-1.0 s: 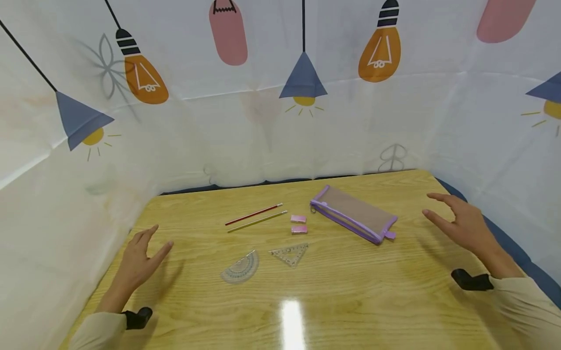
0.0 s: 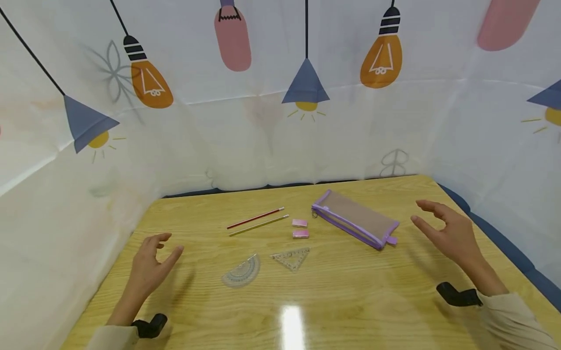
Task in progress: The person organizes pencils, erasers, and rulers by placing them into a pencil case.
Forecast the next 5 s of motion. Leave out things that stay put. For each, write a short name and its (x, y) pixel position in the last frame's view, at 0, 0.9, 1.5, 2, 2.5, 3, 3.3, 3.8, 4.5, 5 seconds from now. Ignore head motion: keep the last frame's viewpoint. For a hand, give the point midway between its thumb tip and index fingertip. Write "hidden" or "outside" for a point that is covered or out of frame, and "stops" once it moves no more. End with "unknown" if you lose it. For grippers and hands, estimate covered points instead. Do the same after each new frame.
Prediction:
left hand: (172, 244) (187, 244) (203, 250) (219, 256) (229, 262) (236, 267) (241, 273) (243, 277) (245, 280) (245, 282)
right hand: (420, 212) (404, 219) (392, 226) (383, 229) (378, 234) (376, 237) stops

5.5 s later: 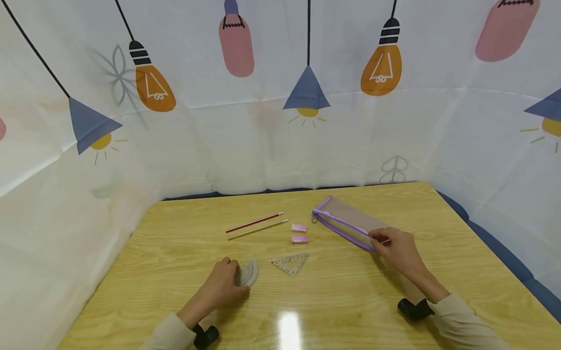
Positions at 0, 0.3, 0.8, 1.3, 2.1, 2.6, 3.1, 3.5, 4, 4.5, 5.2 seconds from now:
clear plastic protractor: (247, 274) (248, 274) (247, 274) (249, 273) (258, 262) (267, 257) (283, 254) (295, 255) (309, 252) (321, 251) (333, 245)
left hand: (243, 285) (243, 285) (243, 286) (245, 281) (256, 267) (266, 262) (284, 259) (295, 258) (308, 258) (319, 257) (334, 249)

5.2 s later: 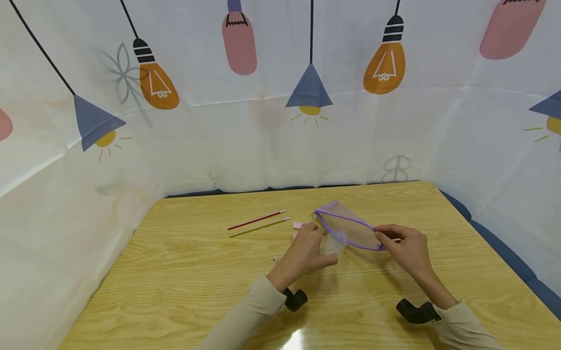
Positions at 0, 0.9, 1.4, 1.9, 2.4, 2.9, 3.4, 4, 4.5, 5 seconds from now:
clear plastic protractor: (334, 243) (343, 237) (346, 236) (349, 235) (353, 235) (358, 234) (362, 234) (364, 236) stops
left hand: (335, 247) (342, 245) (344, 248) (347, 247) (352, 246) (355, 244) (360, 240) stops

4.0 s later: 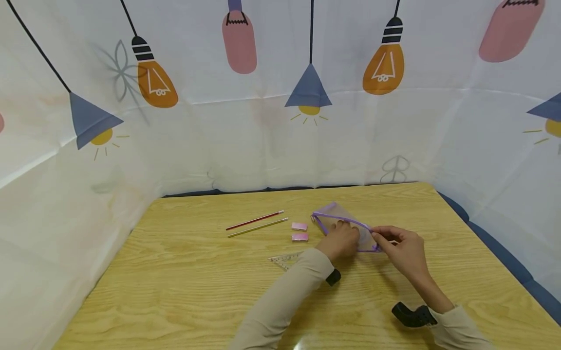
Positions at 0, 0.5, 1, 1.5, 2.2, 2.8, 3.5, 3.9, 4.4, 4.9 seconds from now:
clear plastic protractor: (363, 236) (364, 237) (365, 236) (364, 235) (361, 233) (359, 233) (352, 234) (346, 232) stops
left hand: (358, 243) (360, 246) (359, 242) (360, 240) (356, 242) (352, 243) (336, 243) (323, 246) (309, 243) (295, 245)
right hand: (376, 236) (378, 236) (379, 235) (378, 234) (378, 232) (378, 231) (378, 230) (373, 227) stops

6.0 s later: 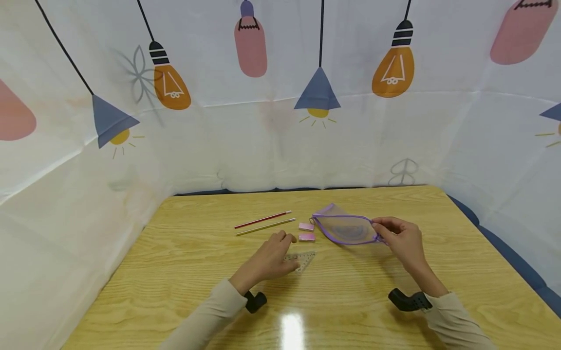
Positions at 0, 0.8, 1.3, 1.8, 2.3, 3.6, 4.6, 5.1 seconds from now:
clear triangular ruler: (301, 261) (301, 261) (306, 257) (306, 257) (307, 256) (307, 254) (311, 248) (314, 243)
left hand: (298, 256) (300, 266) (300, 269) (300, 271) (300, 269) (303, 261) (309, 256) (313, 252)

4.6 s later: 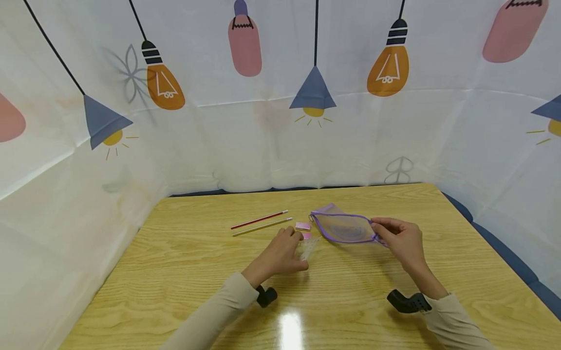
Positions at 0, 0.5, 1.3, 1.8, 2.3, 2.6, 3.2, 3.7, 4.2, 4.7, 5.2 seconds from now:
clear triangular ruler: (307, 250) (310, 245) (316, 240) (322, 237) (329, 235) (333, 234) (335, 233) (338, 233) (342, 233) (346, 233) (347, 233)
left hand: (306, 255) (310, 252) (318, 245) (323, 243) (328, 243) (331, 241) (334, 238) (337, 241) (341, 240) (345, 242) (346, 238)

